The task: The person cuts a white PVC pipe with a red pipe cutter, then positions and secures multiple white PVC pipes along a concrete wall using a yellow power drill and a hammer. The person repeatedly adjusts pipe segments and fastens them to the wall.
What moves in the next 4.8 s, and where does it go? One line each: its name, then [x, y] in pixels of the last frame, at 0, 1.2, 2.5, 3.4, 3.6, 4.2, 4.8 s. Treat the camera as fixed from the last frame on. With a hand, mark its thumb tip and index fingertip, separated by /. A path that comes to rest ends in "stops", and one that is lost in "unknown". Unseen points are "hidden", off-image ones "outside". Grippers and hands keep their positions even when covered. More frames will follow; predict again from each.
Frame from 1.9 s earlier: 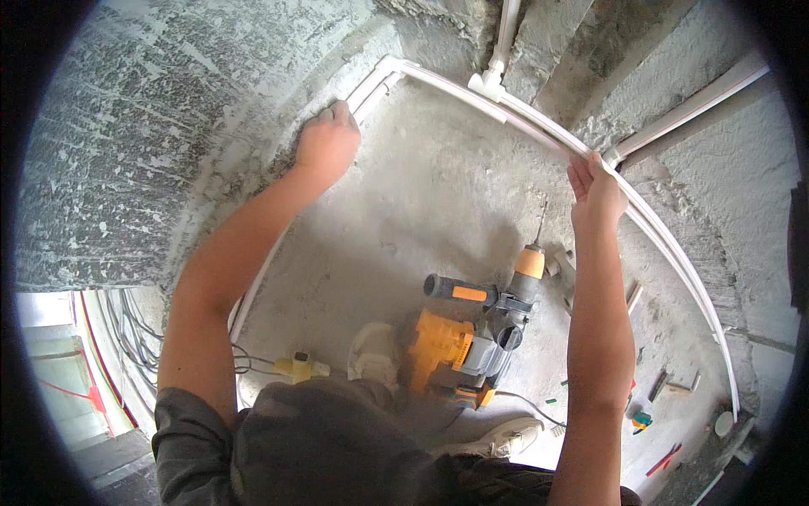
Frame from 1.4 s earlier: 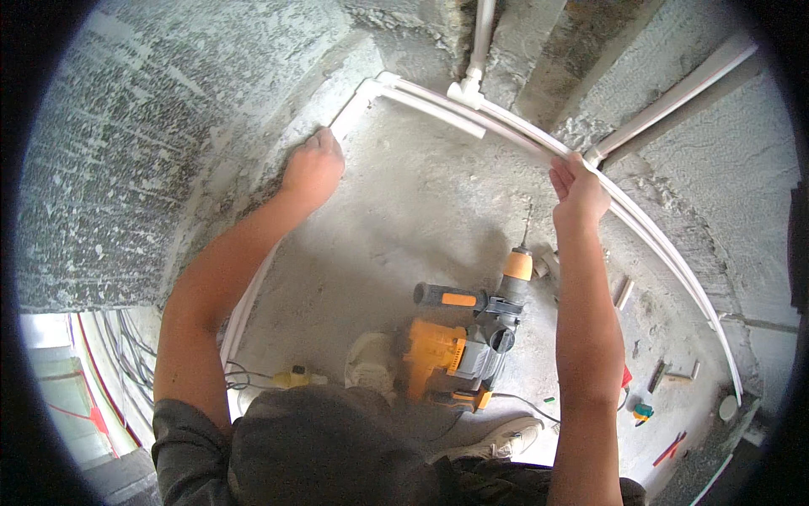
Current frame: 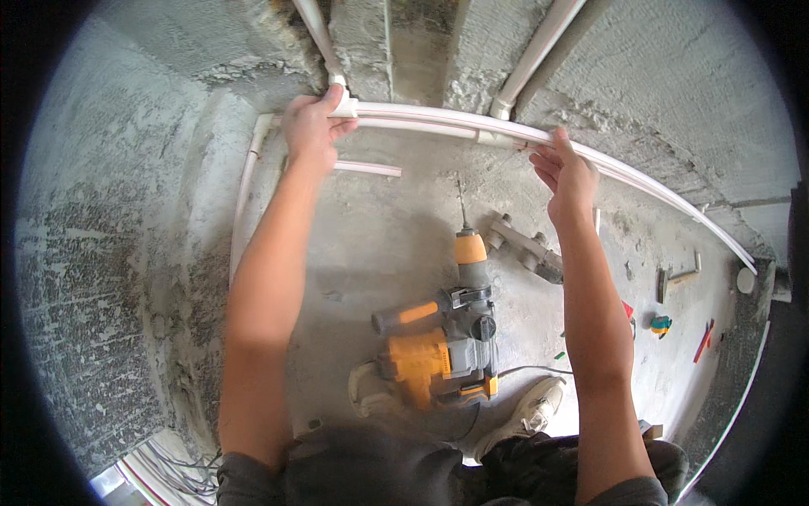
left hand: [337, 83]/[334, 97] [339, 83]/[344, 92] [332, 84]/[334, 91] [341, 77]/[334, 91] [344, 79]/[340, 93] [334, 78]/[333, 90] [286, 260]/[265, 226]
right hand: [560, 131]/[548, 142] [623, 160]/[608, 161] [617, 151]/[606, 150] [621, 151]/[611, 150] [620, 151]/[609, 149] [550, 129]/[534, 134] [516, 122]/[504, 128]

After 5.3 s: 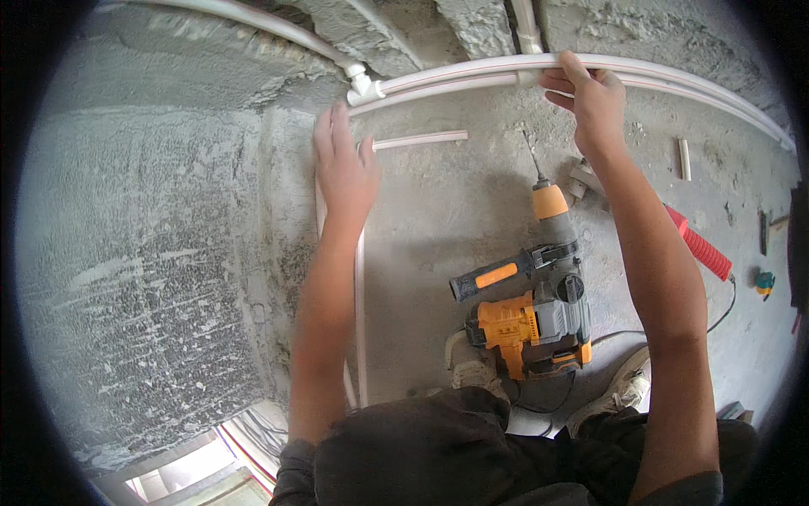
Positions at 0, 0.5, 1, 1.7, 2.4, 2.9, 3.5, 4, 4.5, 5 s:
long white pipe with tee and branch: [512, 62] [508, 64] [509, 62] [510, 67] [523, 63] [524, 62] [519, 60] [496, 66] stops
left hand: [368, 137]/[341, 103] [384, 100]/[370, 78] [369, 101]/[360, 85] [380, 104]/[374, 83] [379, 89]/[317, 50] [368, 100]/[333, 38] [364, 102]/[328, 35] [356, 114]/[317, 47] [367, 110]/[331, 46] [357, 102]/[337, 38]
right hand: [564, 56]/[558, 67] [546, 58]/[545, 65] [535, 57]/[549, 67] [551, 63]/[547, 71] [560, 55]/[560, 63] [568, 51]/[568, 61] [544, 63]/[545, 66] [511, 60]/[527, 68] [516, 54]/[534, 60] [491, 55]/[493, 61]

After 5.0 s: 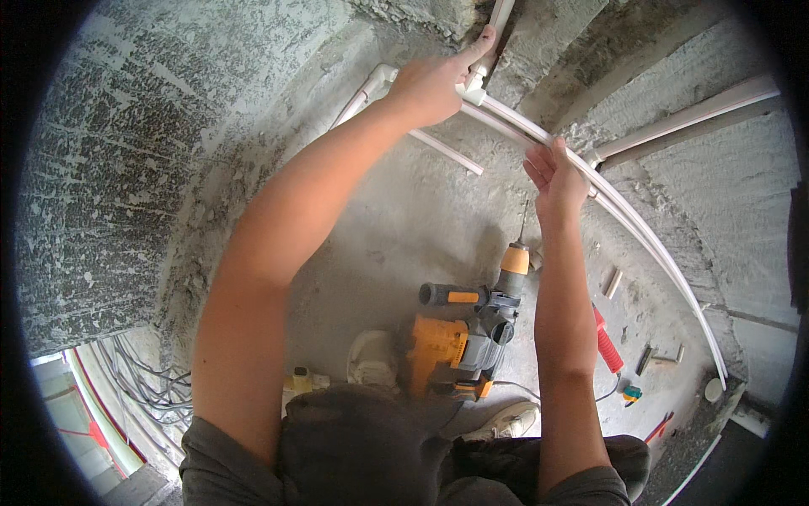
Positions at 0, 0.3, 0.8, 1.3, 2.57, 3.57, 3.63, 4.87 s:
L-shaped white pipe with elbow: [426, 139] [426, 139] [426, 139] [426, 139] [370, 150] [330, 110] [332, 110] [346, 127]
left hand: [447, 88]/[493, 37] [440, 91]/[487, 38] [449, 78]/[475, 27] [475, 86]/[488, 33] [383, 155]/[378, 133] [310, 152]/[329, 98] [309, 151]/[329, 98] [492, 7]/outside
right hand: [559, 142]/[552, 144] [543, 128]/[536, 127] [546, 130]/[539, 127] [551, 135]/[543, 132] [545, 131]/[541, 131] [535, 123]/[528, 127] stops

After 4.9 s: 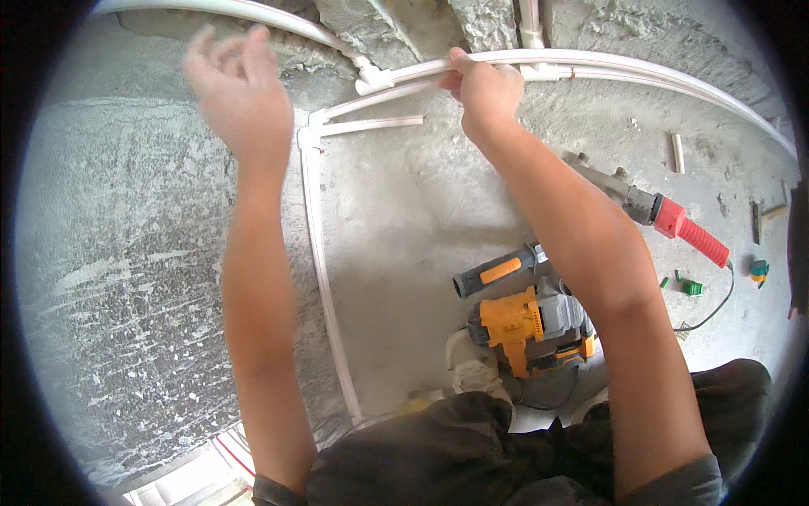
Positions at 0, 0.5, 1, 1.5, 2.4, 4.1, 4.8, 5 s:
long white pipe with tee and branch: [512, 57] [517, 56] [545, 56] [539, 51] [536, 55] [464, 66] [528, 53] [530, 52]
left hand: [272, 36]/[224, 37] [243, 8]/[162, 13] [246, 24]/[190, 27] unknown
right hand: [455, 55]/[457, 64] [446, 57]/[451, 67] [630, 48]/[618, 62] [729, 74]/[729, 79] [729, 79]/[728, 88] [695, 64]/[687, 64] [589, 43]/[590, 46] [589, 41]/[589, 44]

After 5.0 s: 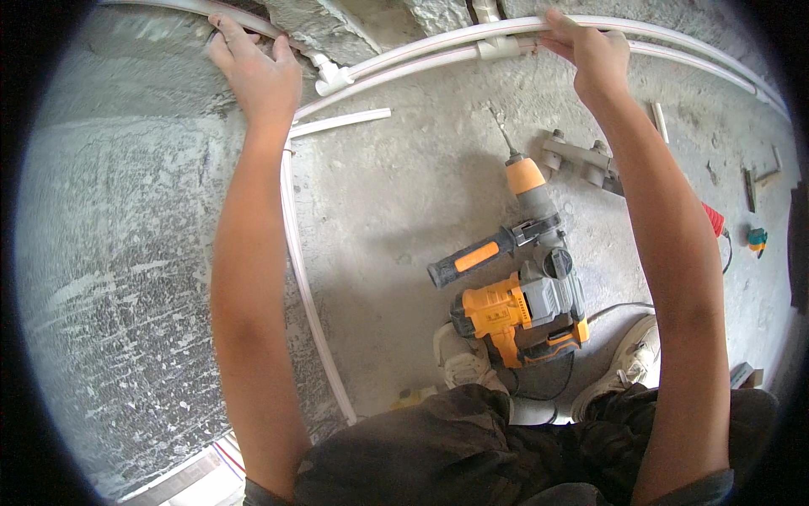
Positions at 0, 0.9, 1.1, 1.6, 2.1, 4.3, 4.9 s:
long white pipe with tee and branch: [490, 28] [486, 30] [493, 28] [486, 28] [372, 51] [314, 66] [498, 37]
L-shaped white pipe with elbow: [286, 192] [286, 192] [284, 183] [287, 199] [276, 196] [268, 193] [347, 232]
left hand: [284, 37]/[217, 18] [306, 155]/[281, 134] [311, 170]/[305, 137] [286, 143]/[285, 130] [284, 141]/[280, 126] [277, 139]/[279, 122] [358, 166]/[351, 144]

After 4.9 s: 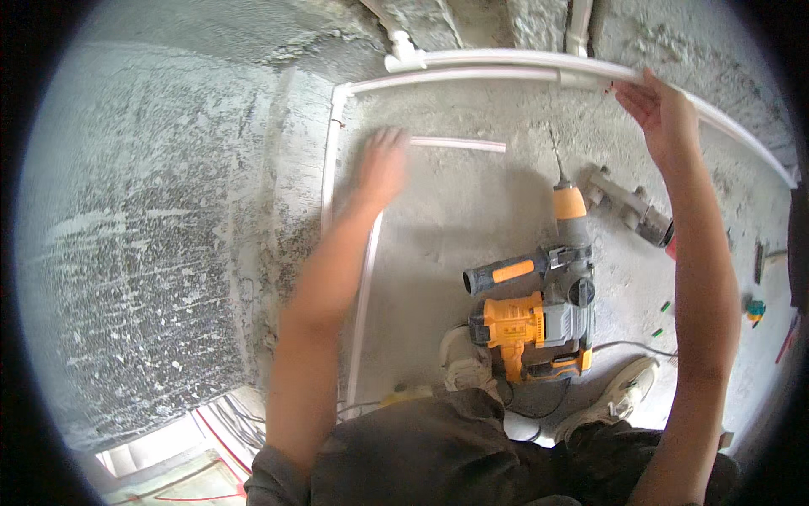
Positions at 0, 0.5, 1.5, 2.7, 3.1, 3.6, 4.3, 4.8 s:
long white pipe with tee and branch: [569, 62] [581, 100] [602, 149] stops
yellow and gray power drill: [551, 314] [551, 314] [557, 313] [534, 320] [494, 325] [466, 324] [629, 275] [546, 215]
left hand: [406, 152]/[404, 129] [477, 222]/[465, 206] [511, 269]/[518, 254] [477, 310]/[475, 298] [373, 349]/[368, 318] [348, 418]/[334, 410] [505, 354]/[493, 325] [449, 280]/[428, 266]
right hand: [645, 70]/[635, 73] [636, 115]/[641, 114] [602, 362]/[612, 339] [572, 335]/[578, 317] [599, 321]/[601, 295] [497, 361]/[482, 335] [705, 290]/[691, 268] [652, 221]/[639, 210]

